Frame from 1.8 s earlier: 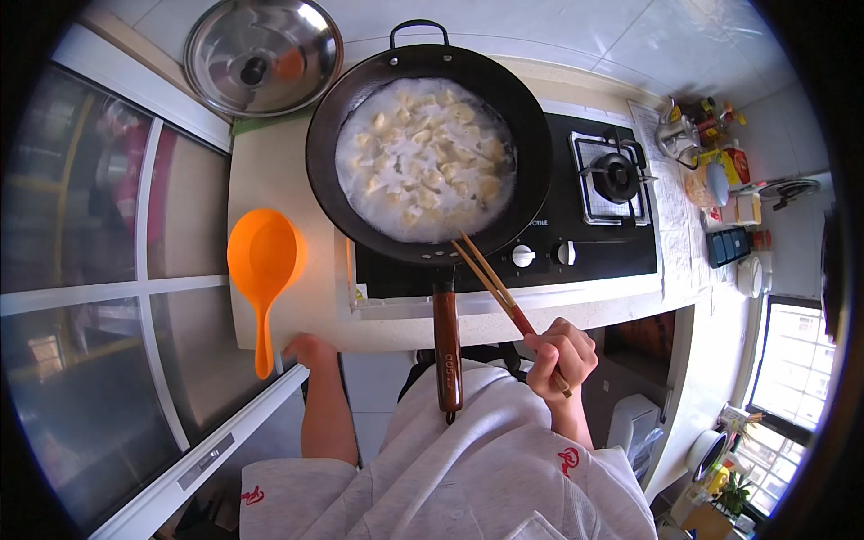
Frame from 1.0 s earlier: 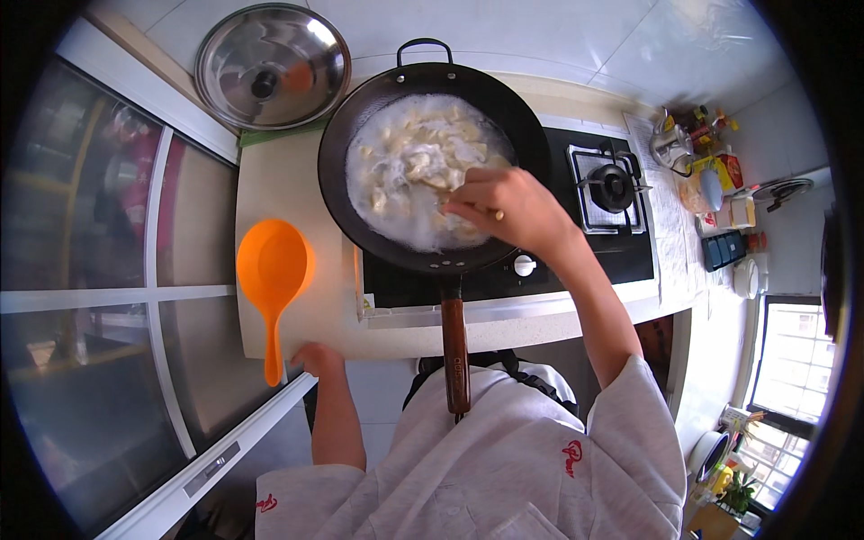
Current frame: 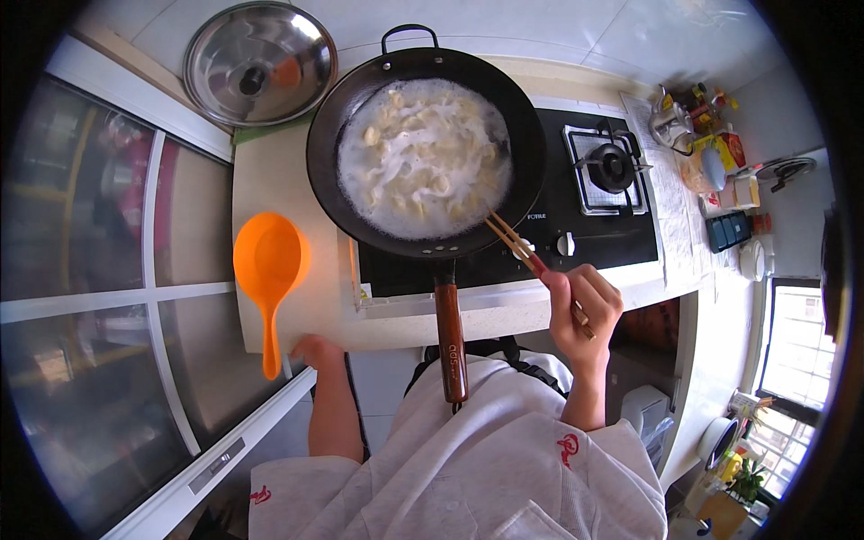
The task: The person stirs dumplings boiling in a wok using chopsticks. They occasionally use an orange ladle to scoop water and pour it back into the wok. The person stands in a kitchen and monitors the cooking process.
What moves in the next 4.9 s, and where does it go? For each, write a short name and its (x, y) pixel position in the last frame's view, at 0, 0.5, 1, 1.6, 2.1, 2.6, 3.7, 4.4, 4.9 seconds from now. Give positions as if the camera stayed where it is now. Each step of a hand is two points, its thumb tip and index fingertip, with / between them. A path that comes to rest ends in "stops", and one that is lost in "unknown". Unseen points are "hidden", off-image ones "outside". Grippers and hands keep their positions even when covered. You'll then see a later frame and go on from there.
pair of wooden chopsticks: (535, 266) (534, 279) (534, 281) (537, 278) (554, 266) (545, 273) (546, 273) (547, 273) (553, 270)
right hand: (551, 273)/(555, 286) (555, 288)/(551, 296) (557, 293)/(551, 300) (567, 291)/(557, 295) (575, 281)/(569, 286) (568, 281)/(563, 290) (568, 280)/(563, 289) stops

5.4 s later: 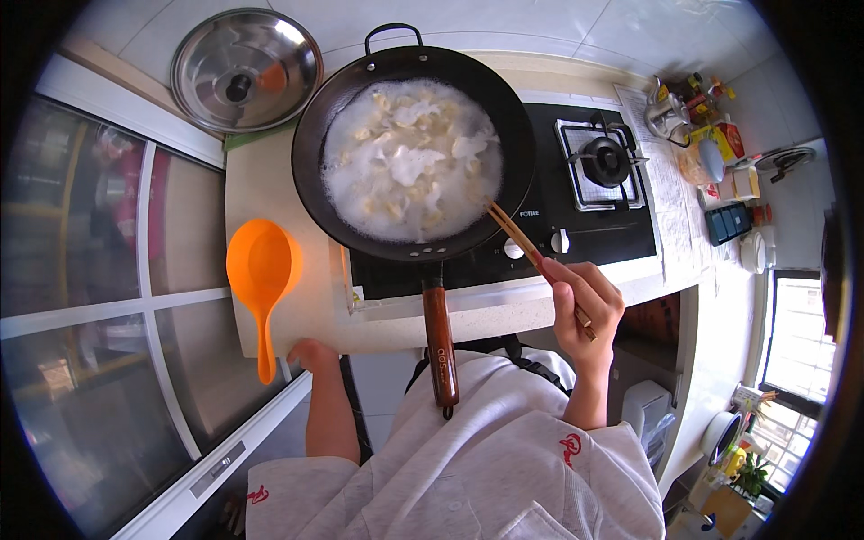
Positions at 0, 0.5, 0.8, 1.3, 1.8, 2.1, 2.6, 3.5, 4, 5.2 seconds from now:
pair of wooden chopsticks: (537, 261) (534, 264) (529, 263) (528, 264) (527, 267) (525, 267) (502, 224) (455, 263) (435, 148) (521, 279)
right hand: (551, 277)/(550, 266) (539, 285)/(544, 277) (536, 285)/(542, 277) (535, 283)/(539, 277) (534, 287)/(538, 280) (534, 288)/(537, 280) (493, 228)/(504, 229) (440, 269)/(463, 266) (423, 152)/(448, 155) (545, 282)/(539, 284)

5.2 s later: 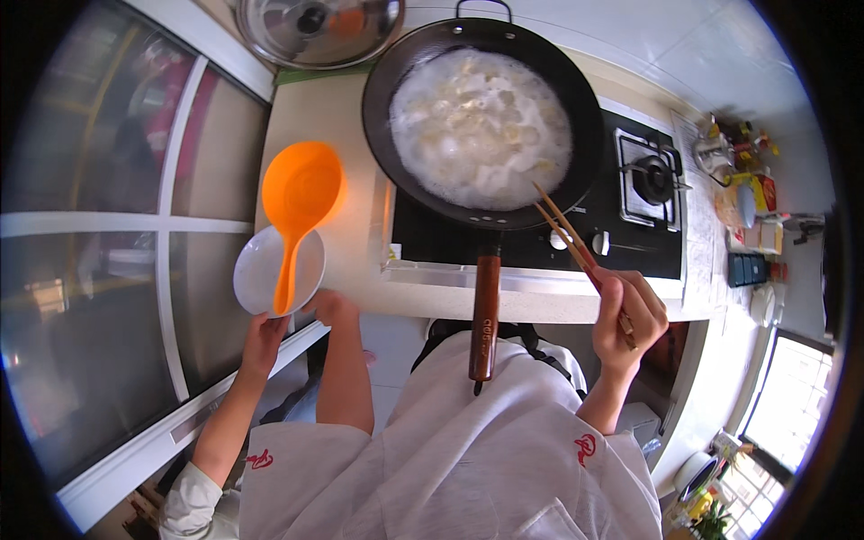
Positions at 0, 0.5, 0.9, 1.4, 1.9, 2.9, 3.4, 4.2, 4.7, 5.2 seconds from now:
left hand: (306, 294)/(322, 299) (310, 288)/(307, 307) (314, 283)/(308, 307) (338, 283)/(301, 291) (302, 290)/(317, 300) (325, 273)/(298, 296) (302, 282)/(312, 292) (301, 286)/(315, 292) (302, 287)/(318, 291) (317, 273)/(313, 300)
right hand: (608, 272)/(600, 273) (601, 275)/(598, 276) (600, 271)/(597, 271) (585, 277)/(587, 275) (589, 278)/(593, 278) (593, 274)/(594, 277) (589, 285)/(592, 281) (586, 286)/(587, 281) (580, 291)/(583, 283) unknown

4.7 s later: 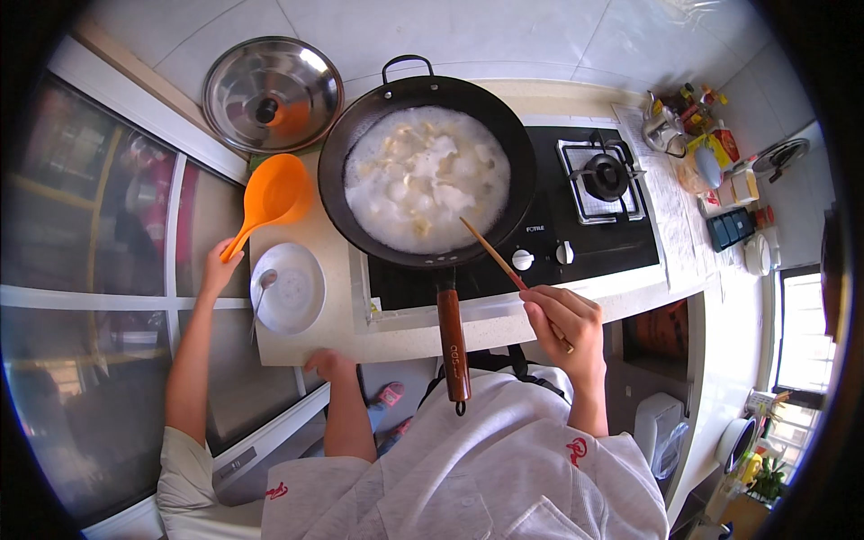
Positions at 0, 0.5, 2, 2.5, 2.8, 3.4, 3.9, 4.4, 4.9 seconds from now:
left hand: (305, 355)/(321, 357) (316, 340)/(319, 366) (342, 341)/(303, 360) (340, 346)/(302, 356) (320, 351)/(312, 367) (305, 362)/(323, 351) (306, 365)/(325, 351) (309, 359)/(324, 353) (321, 349)/(315, 367)

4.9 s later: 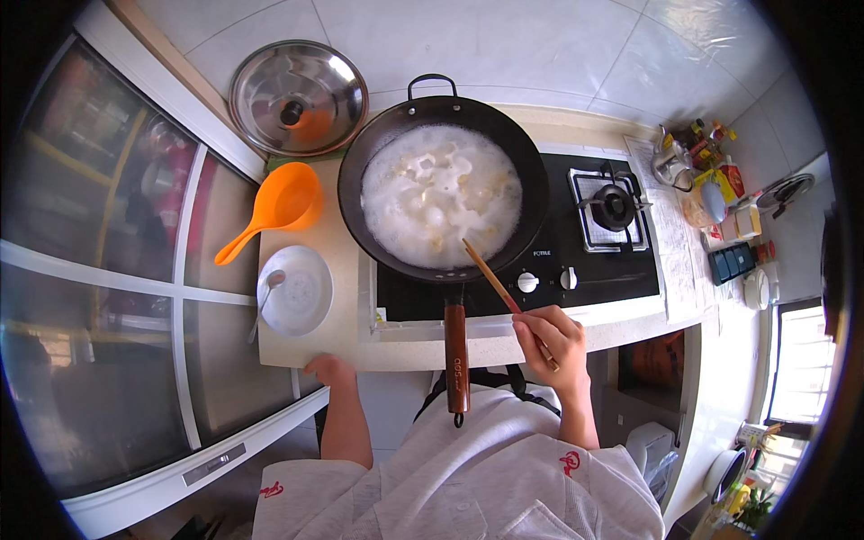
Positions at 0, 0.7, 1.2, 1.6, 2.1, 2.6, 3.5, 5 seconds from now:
pair of wooden chopsticks: (509, 301) (508, 311) (518, 302) (516, 311) (514, 318) (498, 323) (531, 322) (466, 175)
left hand: (318, 356)/(310, 374) (305, 360)/(319, 358) (388, 454)/(405, 457) (372, 465)/(393, 466) (357, 464)/(379, 465) (355, 470)/(373, 474) (302, 403)/(321, 403) (326, 360)/(354, 365)
right hand: (517, 323)/(518, 320) (517, 334)/(519, 330) (541, 319)/(533, 319) (537, 324)/(530, 323) (540, 339)/(530, 335) (518, 340)/(509, 336) (581, 335)/(555, 330) (458, 173)/(461, 177)

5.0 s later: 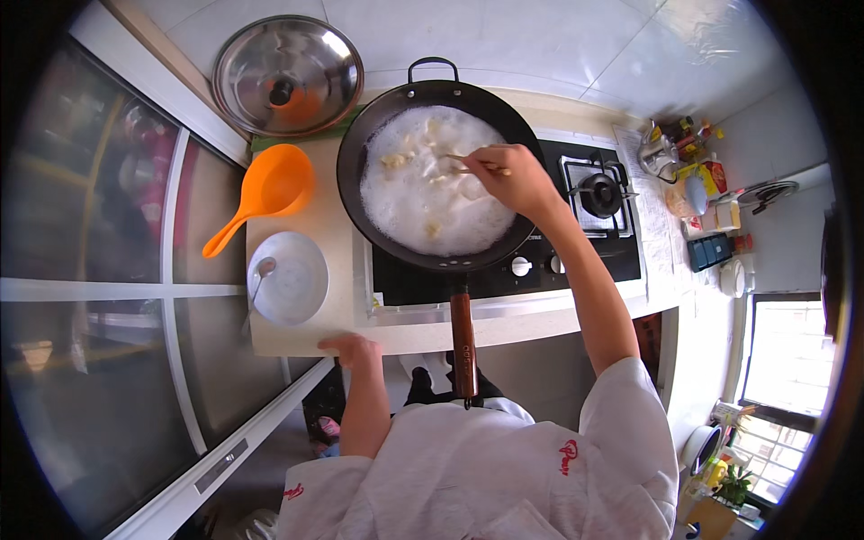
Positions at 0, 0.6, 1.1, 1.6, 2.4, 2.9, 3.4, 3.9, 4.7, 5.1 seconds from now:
pair of wooden chopsticks: (475, 165) (478, 230) (533, 276) (524, 318) (526, 291) (513, 228) (495, 218) (496, 218) (508, 260) (509, 270)
orange plastic ladle: (271, 190) (271, 190) (271, 190) (279, 191) (278, 158) (390, 130) (401, 135) (400, 137) (359, 114) (266, 132)
left hand: (321, 343)/(347, 346) (330, 341)/(350, 344) (269, 269)/(250, 253) (257, 245)/(255, 242) (249, 247)/(242, 245) (333, 196)/(318, 189) (341, 198)/(325, 181) (336, 197)/(319, 181) (309, 177)/(297, 174) (223, 226)/(218, 225)
right hand: (468, 164)/(469, 166) (490, 227)/(490, 234) (575, 266)/(552, 277) (574, 329)/(542, 331) (568, 288)/(540, 295) (534, 227)/(522, 230) (509, 212)/(499, 218) (511, 213)/(504, 224) (532, 256)/(518, 263) (527, 265)/(519, 270)

